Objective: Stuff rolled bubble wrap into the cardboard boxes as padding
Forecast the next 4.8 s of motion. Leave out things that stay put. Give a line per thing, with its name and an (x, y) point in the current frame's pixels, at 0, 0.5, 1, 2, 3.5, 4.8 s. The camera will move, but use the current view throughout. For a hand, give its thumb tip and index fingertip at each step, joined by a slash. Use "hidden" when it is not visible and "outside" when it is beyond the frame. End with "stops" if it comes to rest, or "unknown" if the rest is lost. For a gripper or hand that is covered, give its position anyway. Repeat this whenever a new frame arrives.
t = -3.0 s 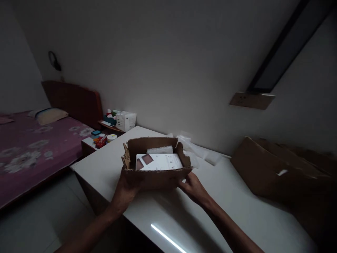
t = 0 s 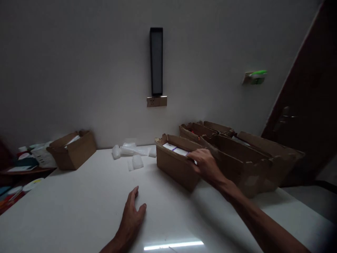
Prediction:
cardboard box with purple-striped packs: (180, 162) (172, 197) (106, 180) (132, 167) stops
flat bubble wrap sheet: (135, 163) (135, 163) (143, 172) (173, 207) (133, 229) (136, 220)
left hand: (143, 204)/(138, 188) (148, 226)/(138, 196) (93, 199)/(87, 192) (114, 188)/(109, 178) (110, 215)/(110, 189) (106, 213)/(110, 200)
right hand: (188, 158)/(186, 161) (205, 196)/(199, 188) (140, 174)/(139, 166) (174, 191)/(176, 195) (153, 194)/(149, 183) (163, 195)/(162, 191)

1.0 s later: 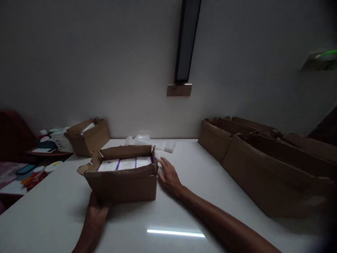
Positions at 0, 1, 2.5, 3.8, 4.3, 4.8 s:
cardboard box with purple-striped packs: (124, 176) (151, 165) (155, 170) stops
flat bubble wrap sheet: (160, 168) (202, 218) (159, 240) (157, 226) (157, 216) (157, 214)
left hand: (110, 194)/(103, 184) (131, 184)/(125, 172) (131, 218)/(130, 189) (125, 213)/(127, 198) (137, 239)/(138, 209) (132, 209)/(133, 203)
right hand: (158, 172)/(156, 162) (204, 199)/(204, 203) (179, 200)/(173, 186) (189, 201)/(185, 195) (181, 225)/(173, 204) (178, 205)/(179, 204)

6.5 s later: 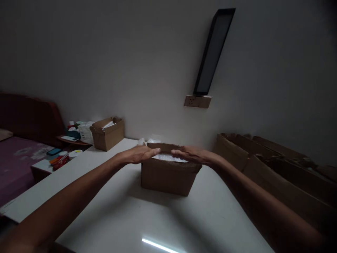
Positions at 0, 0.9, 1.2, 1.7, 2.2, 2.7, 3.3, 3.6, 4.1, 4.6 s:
cardboard box with purple-striped packs: (170, 171) (189, 177) (143, 175) (74, 160) (78, 150) (76, 151) stops
cardboard box with red and white snack packets: (290, 193) (290, 193) (290, 193) (290, 193) (290, 193) (290, 193) (315, 223) (279, 237) (150, 189) (166, 182)
flat bubble wrap sheet: (168, 157) (187, 166) (139, 166) (65, 151) (73, 140) (72, 144) hidden hidden hidden hidden
left hand: (160, 149)/(153, 161) (163, 180)/(157, 166) (123, 185)/(117, 174) (64, 182)/(47, 171) (73, 173)/(66, 166) unknown
right hand: (172, 151)/(182, 161) (201, 188)/(202, 185) (161, 181)/(164, 179) (102, 159)/(102, 154) (100, 152)/(102, 154) (99, 187)/(102, 185) (267, 173)/(280, 187) (260, 206)/(261, 211) (209, 214)/(207, 195) (183, 209)/(182, 205)

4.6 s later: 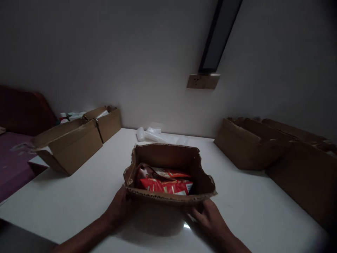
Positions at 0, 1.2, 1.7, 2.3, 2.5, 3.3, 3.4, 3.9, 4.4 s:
cardboard box with red and white snack packets: (168, 179) (160, 151) stops
loosely rolled bubble wrap: hidden (191, 158) (212, 212) (187, 211) (178, 208) (183, 216) (188, 217) (208, 190) (212, 204)
left hand: (138, 196)/(141, 181) (141, 166)/(140, 161) (137, 180)/(133, 164) (153, 201)/(153, 186) (157, 200)/(154, 184) (165, 203)/(168, 190) (178, 217)/(182, 200) (186, 214)/(191, 201) (195, 224)/(188, 182)
right hand: (187, 201)/(186, 196) (195, 158)/(191, 156) (231, 219)/(223, 212) (215, 221)/(203, 198) (189, 218)/(188, 198) (209, 212)/(200, 209) (213, 206)/(204, 206) (213, 182)/(205, 176) (225, 213)/(220, 214)

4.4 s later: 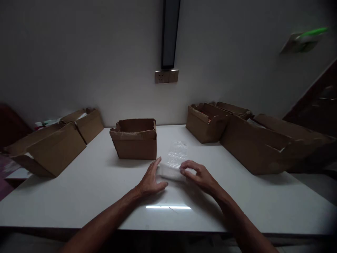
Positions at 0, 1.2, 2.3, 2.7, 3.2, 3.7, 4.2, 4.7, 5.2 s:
cardboard box with red and white snack packets: (134, 139) (134, 139) (134, 139) (134, 139) (134, 139) (134, 139) (133, 137) (128, 136) (136, 138)
loosely rolled bubble wrap: (173, 166) (174, 180) (175, 189) (167, 194) (157, 191) (165, 187) (141, 118) (134, 133) (139, 131)
left hand: (165, 184)/(160, 158) (161, 197)/(169, 191) (163, 192)/(167, 183) (159, 197)/(163, 186) (155, 192)/(148, 172) (145, 169)/(144, 152) (123, 147)/(128, 141) (120, 145)/(119, 133) (125, 143)/(121, 135)
right hand: (181, 169)/(180, 172) (180, 195)/(177, 195) (183, 208)/(179, 195) (181, 204)/(178, 191) (170, 194)/(166, 190) (170, 189)/(168, 187) (149, 121)/(153, 124) (137, 132)/(138, 131) (151, 145)/(152, 137)

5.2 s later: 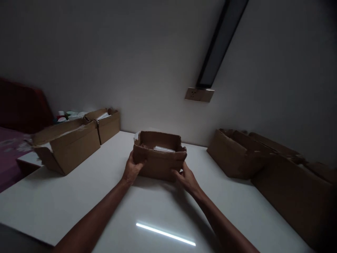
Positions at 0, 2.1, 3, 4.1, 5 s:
cardboard box with red and white snack packets: (159, 156) (118, 128) stops
cardboard box with red snack bags: (236, 153) (236, 153) (236, 153) (162, 195) (132, 162)
long bubble wrap strip: hidden (157, 145) (157, 145) (157, 145) (164, 148)
left hand: (146, 159)/(141, 148) (120, 151)/(115, 142) (155, 196)/(158, 182) (125, 216)/(117, 187) (122, 177)/(113, 168)
right hand: (174, 169)/(174, 158) (121, 147)/(125, 138) (208, 155)/(208, 146) (210, 215)/(194, 203) (169, 148)/(166, 146)

